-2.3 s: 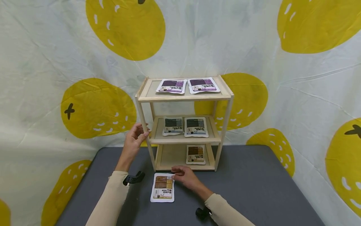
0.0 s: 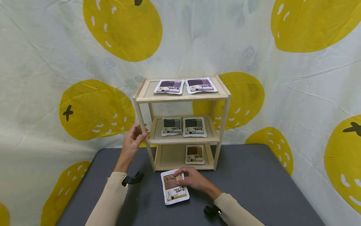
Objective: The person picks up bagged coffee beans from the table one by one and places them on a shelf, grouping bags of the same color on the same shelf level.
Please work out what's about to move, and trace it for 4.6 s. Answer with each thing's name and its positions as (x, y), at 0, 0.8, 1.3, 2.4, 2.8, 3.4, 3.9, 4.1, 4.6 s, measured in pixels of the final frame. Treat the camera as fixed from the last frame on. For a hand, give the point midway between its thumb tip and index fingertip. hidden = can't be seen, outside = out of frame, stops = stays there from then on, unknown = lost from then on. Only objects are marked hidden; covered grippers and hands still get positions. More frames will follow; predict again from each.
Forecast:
white coffee bag with brown-orange label: (175, 186) (176, 177) (176, 169) (175, 156) stops
right hand: (178, 181) (182, 172) (183, 165) (183, 151) (183, 150) (183, 149) (183, 150) (184, 149) (186, 149)

